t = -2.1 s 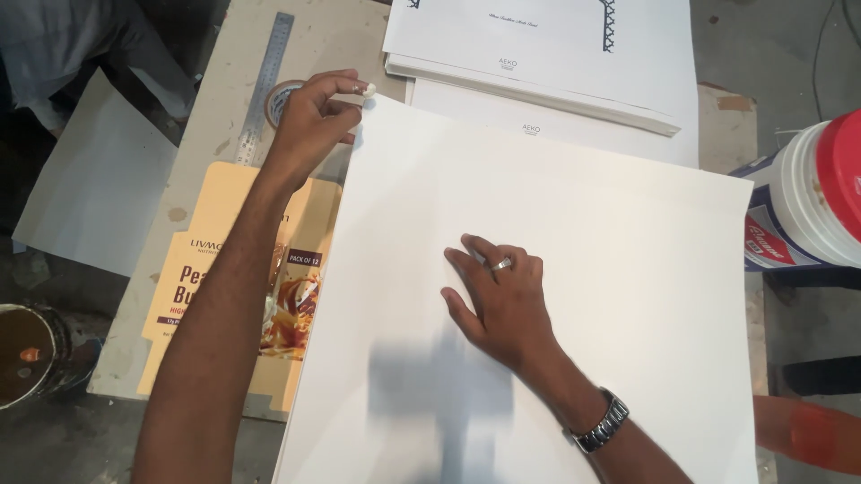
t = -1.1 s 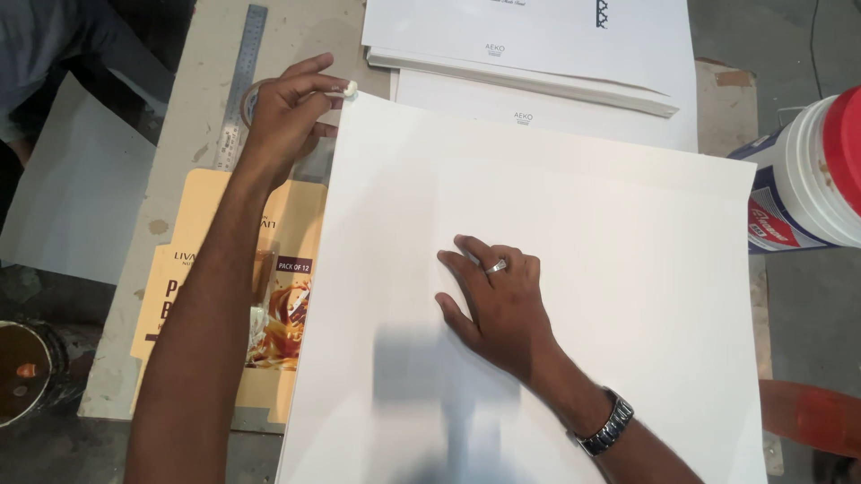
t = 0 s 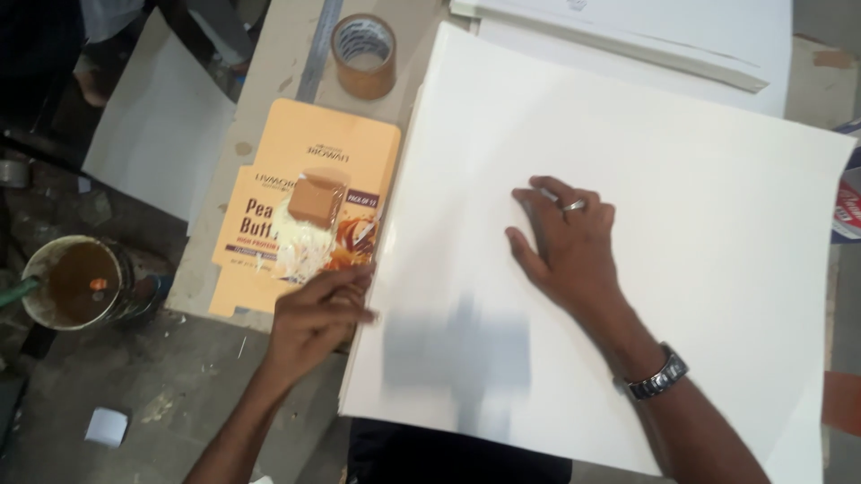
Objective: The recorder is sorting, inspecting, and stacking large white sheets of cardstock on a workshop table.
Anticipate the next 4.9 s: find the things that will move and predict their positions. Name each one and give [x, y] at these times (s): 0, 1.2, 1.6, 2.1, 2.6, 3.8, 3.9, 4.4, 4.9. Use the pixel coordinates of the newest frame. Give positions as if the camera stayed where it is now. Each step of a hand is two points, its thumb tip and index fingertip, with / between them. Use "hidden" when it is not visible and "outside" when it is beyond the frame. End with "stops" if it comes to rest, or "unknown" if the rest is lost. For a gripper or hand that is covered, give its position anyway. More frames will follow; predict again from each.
left hand: [355, 313]/[369, 313] [325, 388]/[357, 375] [356, 233]/[380, 198] [406, 57]/[430, 35] [409, 45]/[431, 28] [327, 420]/[332, 426] [330, 411]/[334, 413] [317, 415]/[344, 400] [371, 447]/[355, 389]
right hand: [512, 236]/[519, 196] [512, 234]/[519, 209] [510, 233]/[517, 205] [507, 235]/[515, 202] [506, 239]/[515, 204] [509, 240]/[517, 211] [509, 240]/[517, 211] [507, 240]/[517, 210] [489, 352]/[506, 268]

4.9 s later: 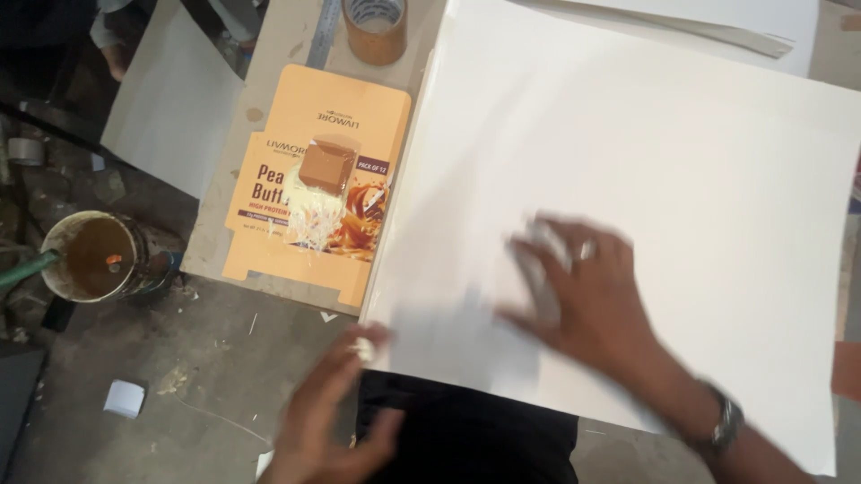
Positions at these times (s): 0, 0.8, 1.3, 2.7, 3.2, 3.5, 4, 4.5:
large white printed cardstock sheet: [619, 226] [619, 226] [619, 226] [628, 115] outside outside outside outside
left hand: [387, 406]/[372, 347] [382, 196]/[406, 166] [386, 93]/[408, 84] [492, 404]/[480, 378] [387, 366]/[356, 313] [297, 319]/[237, 283] [321, 254]/[301, 227] [316, 255]/[300, 233]
right hand: [500, 316]/[516, 234] [502, 418]/[511, 316] [496, 412]/[513, 315] [648, 209]/[605, 151] outside [583, 32]/[580, 14] [607, 8]/outside [515, 91]/[541, 48]

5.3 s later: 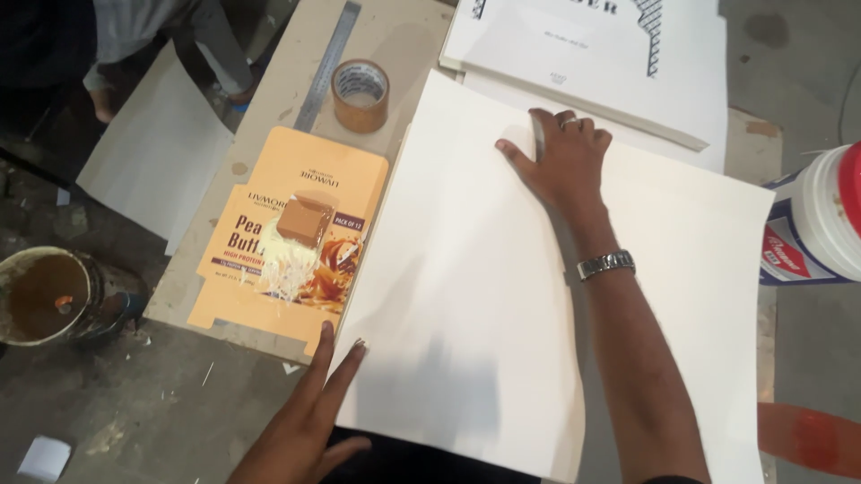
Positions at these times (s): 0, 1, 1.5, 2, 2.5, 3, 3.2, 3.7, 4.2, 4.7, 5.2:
left hand: [367, 443]/[358, 343] [390, 184]/[381, 125] [429, 101]/[433, 77] [414, 97]/[428, 81] [413, 99]/[427, 91] [417, 90]/[434, 78] [408, 107]/[426, 99] [373, 235]/[391, 229] [330, 388]/[346, 392] [341, 375]/[337, 345] [338, 372]/[352, 365]
right hand: [500, 148]/[536, 114] [513, 137]/[544, 109] [510, 140]/[541, 114] [510, 141]/[541, 116] [512, 140]/[542, 116] [512, 140]/[543, 115] [511, 140]/[542, 114] [511, 142]/[542, 117] [517, 144]/[546, 118] stops

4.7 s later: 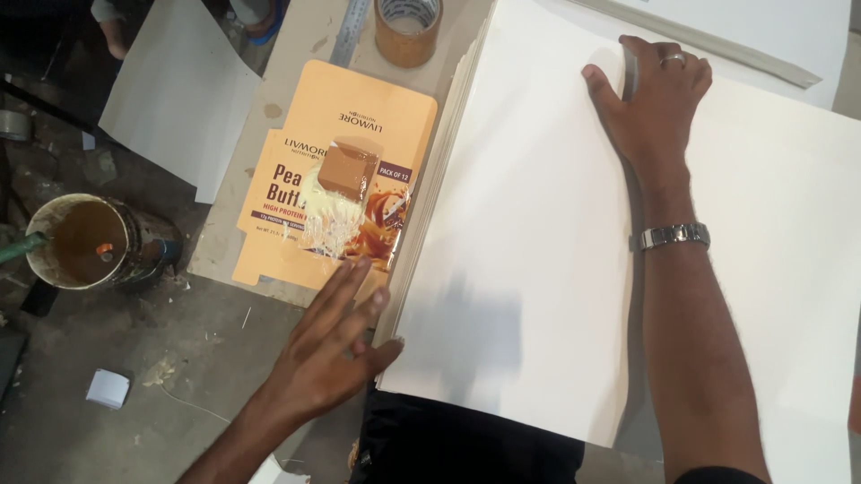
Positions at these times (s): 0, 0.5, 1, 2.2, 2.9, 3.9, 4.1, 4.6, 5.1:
left hand: [389, 347]/[384, 317] [386, 345]/[401, 339] [370, 333]/[401, 340] [418, 170]/[440, 173] [417, 175]/[451, 177] [432, 16]/outside [439, 32]/[482, 35] [414, 157]/[454, 162] [357, 369]/[388, 380]

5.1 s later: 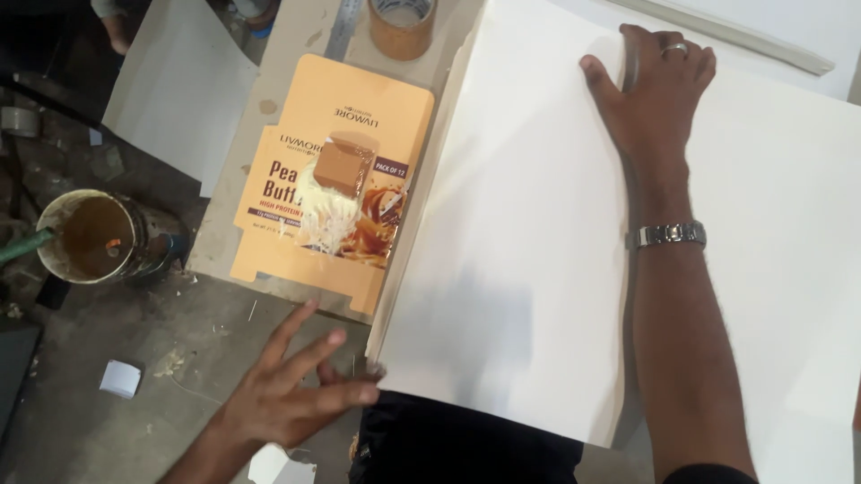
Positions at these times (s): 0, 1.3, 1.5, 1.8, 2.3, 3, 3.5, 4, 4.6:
large white printed cardstock sheet: [632, 239] [632, 239] [632, 239] [632, 239] [632, 239] [648, 255] [658, 209] [731, 47] outside
left hand: [353, 367]/[382, 379] outside [447, 14]/[485, 12] [423, 95]/[458, 101] [446, 392]/[437, 322] [507, 418]/[538, 354] [445, 415]/[385, 374] [547, 434]/[519, 429] [516, 389]/[510, 364]
right hand: [587, 72]/[626, 33] [584, 63]/[625, 26] [583, 64]/[623, 29] [583, 63]/[626, 26] [597, 65]/[633, 34] [543, 426]/[552, 332] [607, 331]/[622, 350] [688, 134]/[665, 93] [629, 22]/outside

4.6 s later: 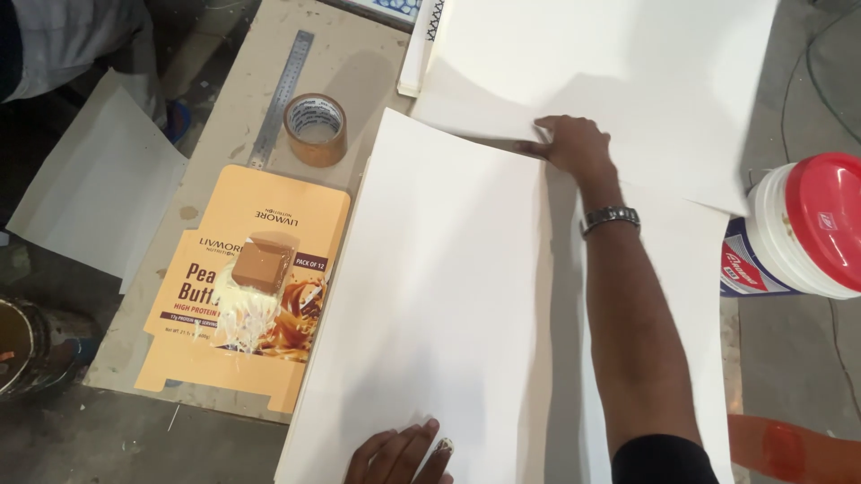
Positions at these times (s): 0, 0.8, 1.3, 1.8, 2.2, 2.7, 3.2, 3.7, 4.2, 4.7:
large white printed cardstock sheet: [599, 81] [583, 63] [551, 64] [551, 112] stops
right hand: [517, 140]/[534, 119] [535, 119]/[572, 97] [531, 122]/[548, 114] [481, 226]/[487, 207] [469, 280]/[475, 249] [465, 283]/[473, 249] [462, 281]/[470, 247] [461, 279]/[466, 251] [464, 279]/[468, 251] [456, 285]/[465, 248]

